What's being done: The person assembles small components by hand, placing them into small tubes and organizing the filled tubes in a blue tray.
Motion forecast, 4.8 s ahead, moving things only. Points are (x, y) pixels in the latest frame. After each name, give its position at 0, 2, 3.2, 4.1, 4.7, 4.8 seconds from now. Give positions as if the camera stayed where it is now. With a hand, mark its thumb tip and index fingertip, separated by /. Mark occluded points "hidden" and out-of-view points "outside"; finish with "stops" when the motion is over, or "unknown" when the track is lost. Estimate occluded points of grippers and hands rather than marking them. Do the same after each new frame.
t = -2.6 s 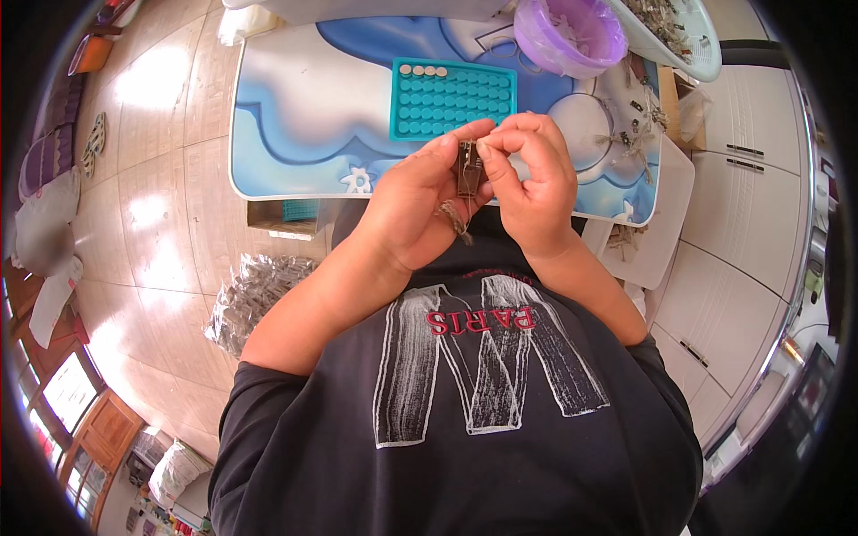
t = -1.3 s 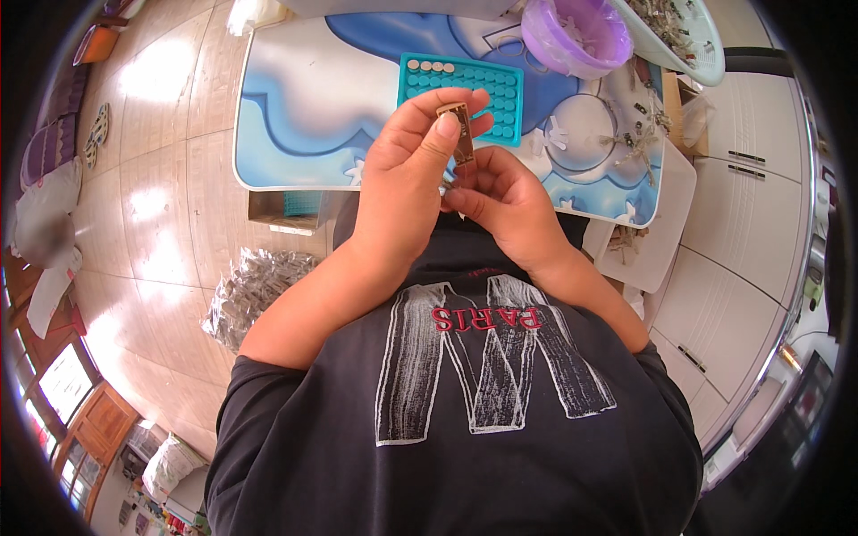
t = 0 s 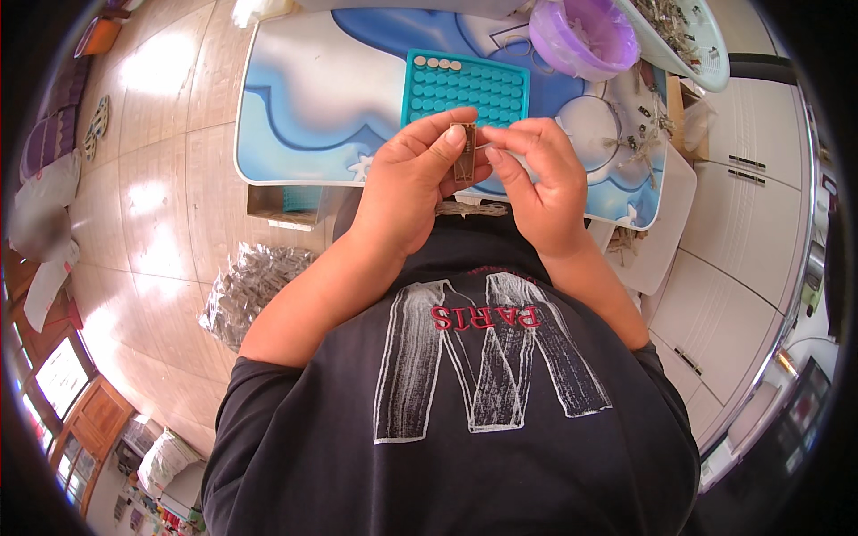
brown cork-shaped casing with LED wire: (464, 153) (414, 124) (412, 124) (414, 140) (411, 133) (409, 134)
small stack of button batteries: (444, 63) (444, 69) (414, 93) hidden hidden hidden
left hand: (452, 122)/(471, 119) (401, 105)/(421, 99) (401, 105)/(423, 101) (403, 116)/(421, 116) (398, 112)/(414, 108) (395, 111)/(414, 109)
right hand: (488, 156)/(493, 137) (457, 75)/(461, 69) (433, 95)/(438, 87) (428, 123)/(421, 108) (425, 124)/(415, 107) (424, 125)/(413, 103)

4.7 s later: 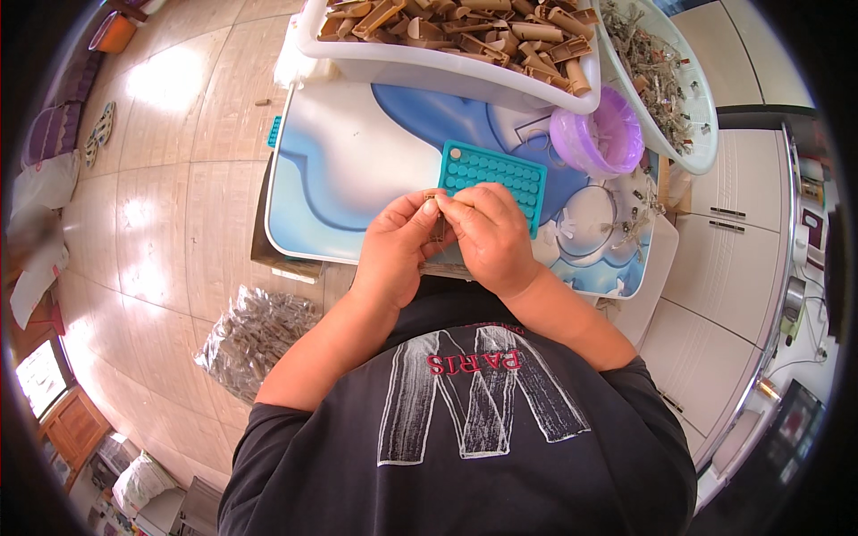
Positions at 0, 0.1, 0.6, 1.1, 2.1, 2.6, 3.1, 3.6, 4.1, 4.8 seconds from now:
brown cork-shaped casing with LED wire: (438, 221) (436, 222) (435, 225) (455, 242) (505, 252) (506, 251) (514, 247) (540, 258) (539, 278) (509, 257)
brown half-tube cover: hidden hidden hidden (489, 232) (519, 259) (517, 255) (521, 249) (540, 256) (540, 276) (511, 257)
left hand: (429, 201)/(441, 196) (426, 200)/(442, 197) (427, 204)/(444, 203) (451, 225)/(470, 218) (506, 223)/(523, 228) (502, 223)/(521, 228) (523, 245)/(530, 236) (525, 272)/(522, 242) (528, 282)/(522, 272) (508, 240)/(522, 237)
right hand: (453, 216)/(447, 201) (454, 218)/(447, 199) (367, 37)/outside (498, 244)/(484, 177) (513, 279)/(541, 212) (516, 276)/(536, 210) (518, 274)/(531, 207) (552, 263)/(551, 236) (558, 272)/(548, 259) (584, 246)/(578, 222)

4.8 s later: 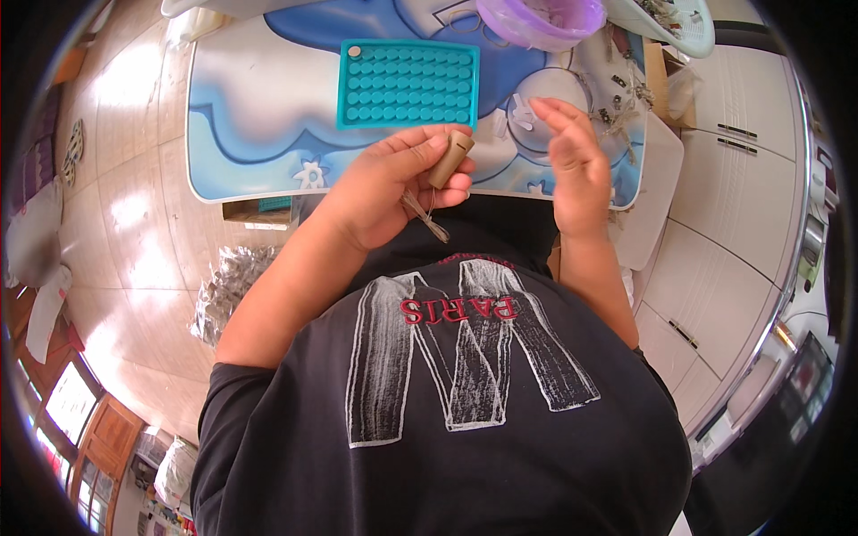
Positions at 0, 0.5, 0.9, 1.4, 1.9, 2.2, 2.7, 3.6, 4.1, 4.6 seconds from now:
brown cork-shaped casing with LED wire: (449, 159) (447, 159) (445, 158) (447, 162) (447, 159) (453, 168) (527, 170) hidden hidden hidden
brown half-tube cover: (452, 159) (449, 159) (447, 158) (448, 162) (449, 159) (454, 168) (529, 170) hidden hidden hidden
left hand: (440, 137)/(467, 134) (429, 130)/(465, 134) (435, 127)/(465, 138) (442, 131)/(471, 145) (440, 129)/(468, 139) (445, 140)/(473, 149) (468, 120)/(476, 128) unknown
right hand: (543, 135)/(536, 108) (490, 151)/(492, 139) (483, 154)/(489, 147) (481, 160)/(488, 152) (476, 154)/(488, 149) (476, 164)/(483, 156) (579, 162)/(555, 138) (644, 199)/(641, 199) (634, 195)/(631, 195) (710, 95)/(703, 91)

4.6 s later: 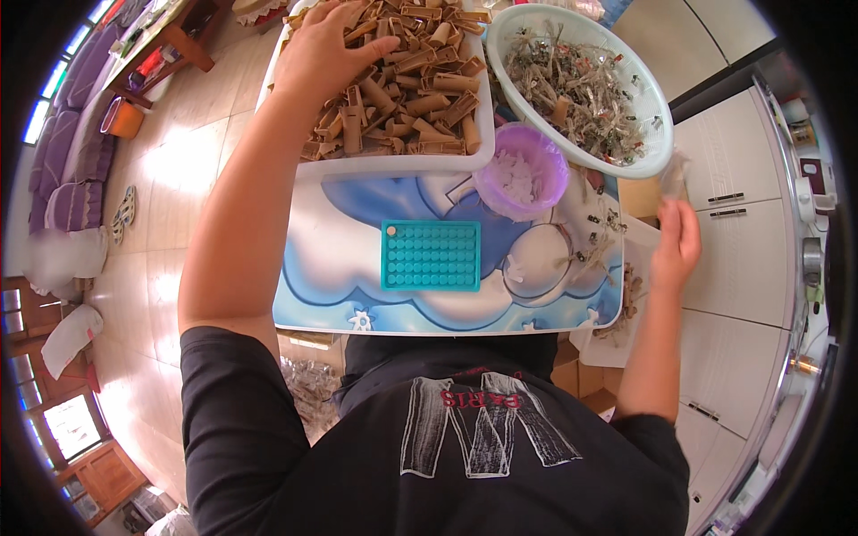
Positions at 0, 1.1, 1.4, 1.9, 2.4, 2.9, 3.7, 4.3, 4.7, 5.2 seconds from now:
handful of brown half-tube shells: hidden (357, 39) (350, 48) (331, 41) (248, 96) (237, 249) (312, 241) (312, 241) (313, 223) (301, 214)
brown half-tube shell: hidden hidden hidden hidden hidden hidden (347, 198) (398, 268) (365, 197) (365, 197)
left hand: (396, 41)/(353, 2) (344, 12)/(345, 15) (335, 6)/(347, 19) outside (242, 4)/(276, 0) (216, 211)/(243, 188) (249, 226)/(275, 196) (334, 263)/(332, 254) (358, 247)/(347, 231) (353, 225)/(363, 213)
right hand: (665, 204)/(661, 201) (371, 49)/(386, 10) (345, 78)/(352, 18) (335, 59)/(318, 25) (261, 69)/(238, 55) (258, 263)/(248, 263) (340, 222)/(330, 208) (410, 268)/(394, 258) (410, 222)/(411, 191) (468, 315)/(465, 306)

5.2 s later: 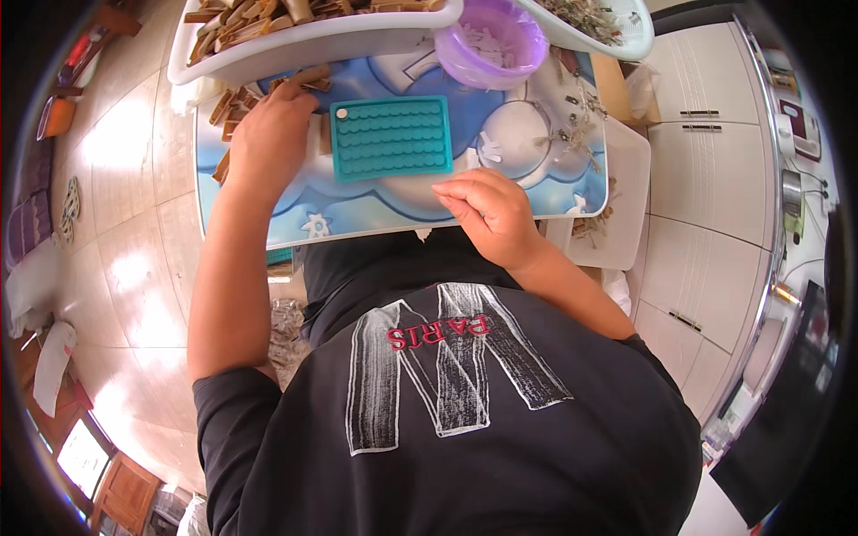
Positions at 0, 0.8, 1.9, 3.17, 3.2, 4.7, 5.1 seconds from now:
handful of brown half-tube shells: (239, 114) (258, 131) stops
brown half-tube shell: hidden (422, 181) hidden (293, 192) (290, 191) (282, 189) (282, 189)
left hand: (301, 119)/(311, 104) (399, 178)/(399, 170) (413, 255)/(408, 251) (283, 179)/(281, 164) (280, 174)/(277, 158) unknown
right hand: (445, 200)/(441, 188) (421, 199)/(425, 168) (481, 246)/(485, 238) (481, 203)/(464, 212) (482, 200)/(467, 211) (575, 124)/(582, 124) (586, 119)/(583, 122)

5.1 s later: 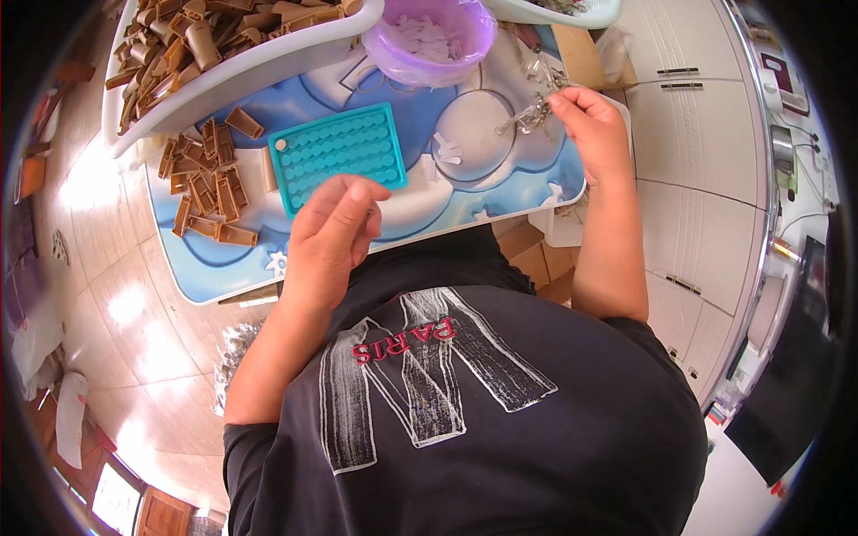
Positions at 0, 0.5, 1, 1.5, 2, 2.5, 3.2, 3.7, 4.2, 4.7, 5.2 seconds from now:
brown half-tube shell: hidden (474, 131) (480, 137) (472, 137) (437, 175) (395, 222) (374, 224) (359, 225) stops
LED wire bundle with switch: (531, 115) (519, 120) (521, 128) (518, 128) (512, 147) (424, 237) (391, 246) (369, 271) (376, 269) (376, 276) (372, 279)
left hand: (363, 187)/(382, 191) (508, 126)/(504, 124) (515, 130)/(512, 136) (484, 109)/(493, 119) (477, 149)/(484, 158) (402, 189)/(412, 205) (375, 207)/(388, 224) (332, 208)/(365, 179) (337, 206)/(367, 183) (344, 209)/(370, 187) (353, 211)/(371, 189)
right hand: (551, 98)/(549, 102) (539, 107)/(533, 109) (531, 109)/(527, 114) (545, 111)/(536, 116) (500, 168)/(506, 170) (428, 187)/(430, 181) (401, 198)/(404, 193) (374, 216)/(381, 213) (372, 207)/(380, 205) (367, 209)/(379, 204) (377, 203)/(387, 203)

